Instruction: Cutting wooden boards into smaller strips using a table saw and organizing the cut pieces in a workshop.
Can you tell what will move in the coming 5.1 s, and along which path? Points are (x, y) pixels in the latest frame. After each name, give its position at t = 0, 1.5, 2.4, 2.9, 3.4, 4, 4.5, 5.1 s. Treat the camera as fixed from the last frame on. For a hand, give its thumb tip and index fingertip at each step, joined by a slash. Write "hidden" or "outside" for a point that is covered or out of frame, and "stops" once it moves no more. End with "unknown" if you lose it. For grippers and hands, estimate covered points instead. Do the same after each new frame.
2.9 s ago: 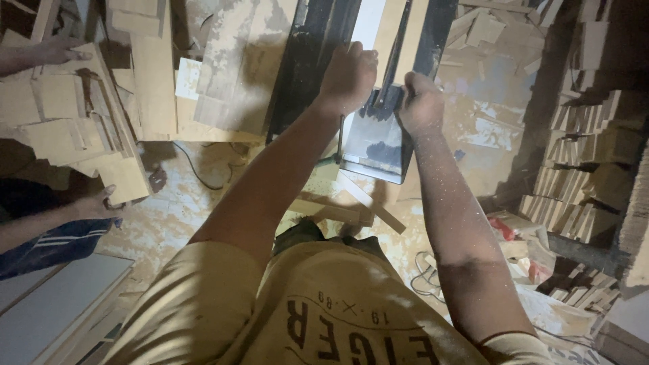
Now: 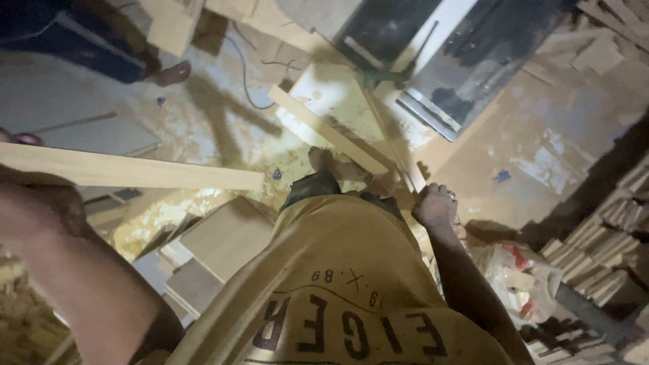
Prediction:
narrow wooden offcut strip: (127, 170) (151, 195) hidden hidden hidden hidden hidden hidden
long wooden strip: (388, 135) (370, 88) (328, 127) (346, 140) (343, 129) (345, 113) stops
left hand: outside (12, 180)/(34, 159) (253, 130)/(244, 137) (185, 138)/(176, 138) (186, 142)/(180, 132) (183, 142)/(176, 136) (156, 75)/(154, 71) outside
right hand: (418, 205)/(431, 193) (407, 131)/(414, 134) (359, 163)/(361, 141) (344, 157)/(357, 141) (343, 144)/(355, 128) (339, 122)/(359, 107) (288, 115)/(305, 98) (193, 64)/(211, 63)

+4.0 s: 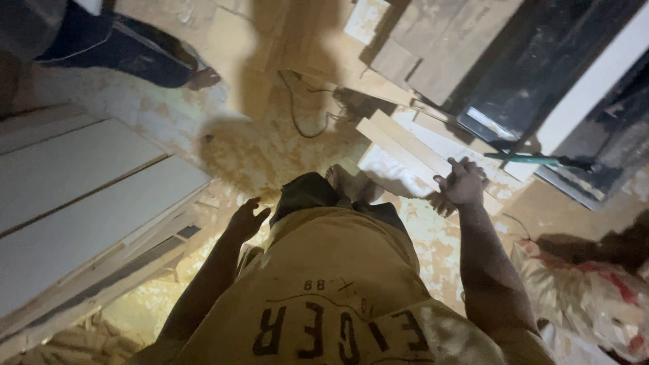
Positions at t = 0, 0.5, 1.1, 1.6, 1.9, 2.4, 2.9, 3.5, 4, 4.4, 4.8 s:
wide wooden board: (248, 89) (248, 89) (248, 89) (263, 88) (267, 64) (281, 69) (286, 81) (342, 148) (389, 195) (404, 192) (427, 202)
stack of square wooden pieces: (262, 28) (262, 28) (262, 28) (262, 28) (256, 29) (249, 47) (254, 70) (311, 160) (360, 200) (374, 199) (384, 191)
left hand: (272, 208)/(260, 199) (238, 144)/(232, 138) (183, 51)/(191, 53) outside outside outside outside (294, 87)/(282, 83) (318, 153)/(319, 147) (344, 144)/(330, 141) (358, 139)/(348, 134)
right hand: (433, 176)/(450, 156) (377, 172)/(394, 154) (262, 121)/(276, 115) (273, 102)/(277, 107) (284, 110)/(285, 113) (302, 104)/(309, 118) (319, 125)/(319, 129) (382, 189)/(383, 194) (431, 218)/(438, 219) (448, 219)/(465, 221) (453, 215)/(467, 220)

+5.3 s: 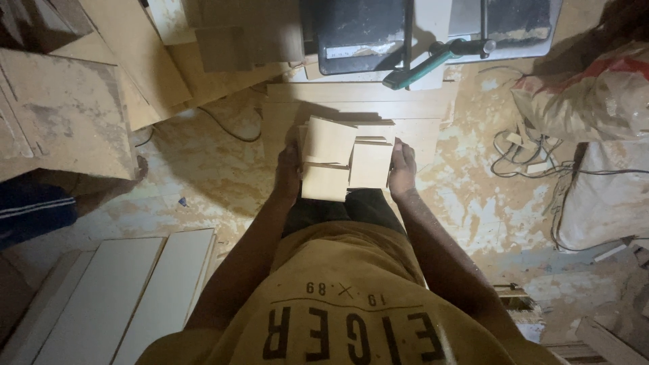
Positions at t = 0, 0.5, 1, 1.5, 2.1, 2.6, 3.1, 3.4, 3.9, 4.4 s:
stack of square wooden pieces: (345, 157) (345, 156) (340, 152) (330, 155) (249, 161) (184, 59) (194, 24) (202, 28) (210, 41) (210, 41)
left hand: (295, 140)/(302, 145) (301, 133)/(307, 140) (295, 126)/(298, 133) (270, 137)/(291, 135) (194, 134)/(221, 118) outside/(162, 27) outside outside outside (215, 111)/(217, 106)
right hand: (399, 143)/(391, 138) (397, 137)/(386, 132) (392, 133)/(383, 134) (379, 139)/(379, 147) (327, 145)/(329, 143) (305, 100)/(292, 84) (299, 73)/(303, 72) (303, 84)/(312, 65) (373, 108)/(395, 91) (439, 106)/(464, 93)

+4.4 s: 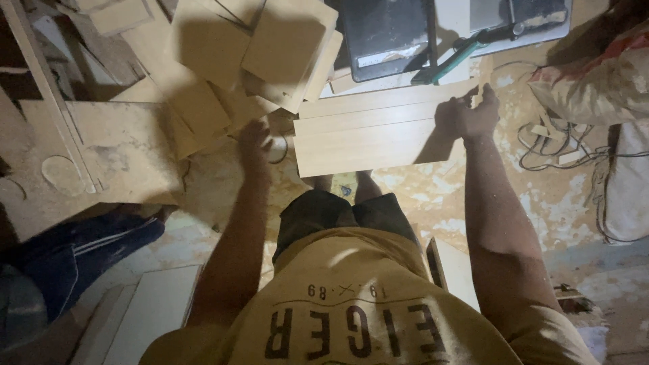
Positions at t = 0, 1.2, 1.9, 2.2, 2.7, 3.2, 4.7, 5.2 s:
long wooden strip: (383, 98) (376, 130) (375, 125) (374, 121) (411, 113) stops
long wooden strip: (380, 116) (374, 165) (376, 160) (376, 155) (422, 149) stops
wide wooden board: (375, 147) (377, 148) (376, 139) (373, 134) (414, 126) stops
stack of square wooden pieces: (256, 43) (256, 43) (256, 43) (256, 43) (256, 43) (256, 35) (350, 176) (372, 167)
left hand: (254, 123)/(255, 120) (313, 170)/(295, 155) (315, 174)/(290, 157) (283, 156)/(257, 146) (242, 190)/(243, 173) (213, 232)/(222, 220) (288, 164)/(292, 156) (322, 161)/(338, 158)
right hand: (463, 100)/(487, 84) (455, 155)/(463, 141) (456, 155)/(478, 138) (436, 153)/(457, 136) (324, 95)/(332, 84) (319, 81)/(319, 81) (395, 180)/(393, 174) (411, 168)/(409, 161)

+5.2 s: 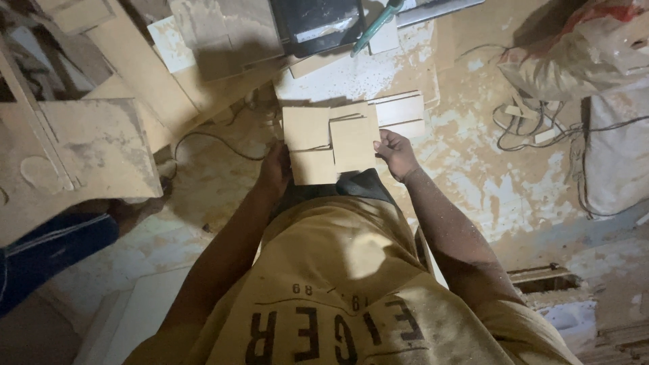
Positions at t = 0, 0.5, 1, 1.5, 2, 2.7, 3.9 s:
left hand: (276, 136)/(296, 135) (284, 140)/(294, 138) (293, 176)/(279, 129) (287, 148)/(280, 122) (297, 187)/(282, 129) (315, 193)/(282, 125) (326, 188)/(289, 128)
right hand: (373, 143)/(371, 137) (381, 143)/(379, 128) (391, 152)/(379, 101) (388, 142)/(379, 105) (377, 172)/(372, 100) (365, 168)/(371, 100) (346, 166)/(368, 114)

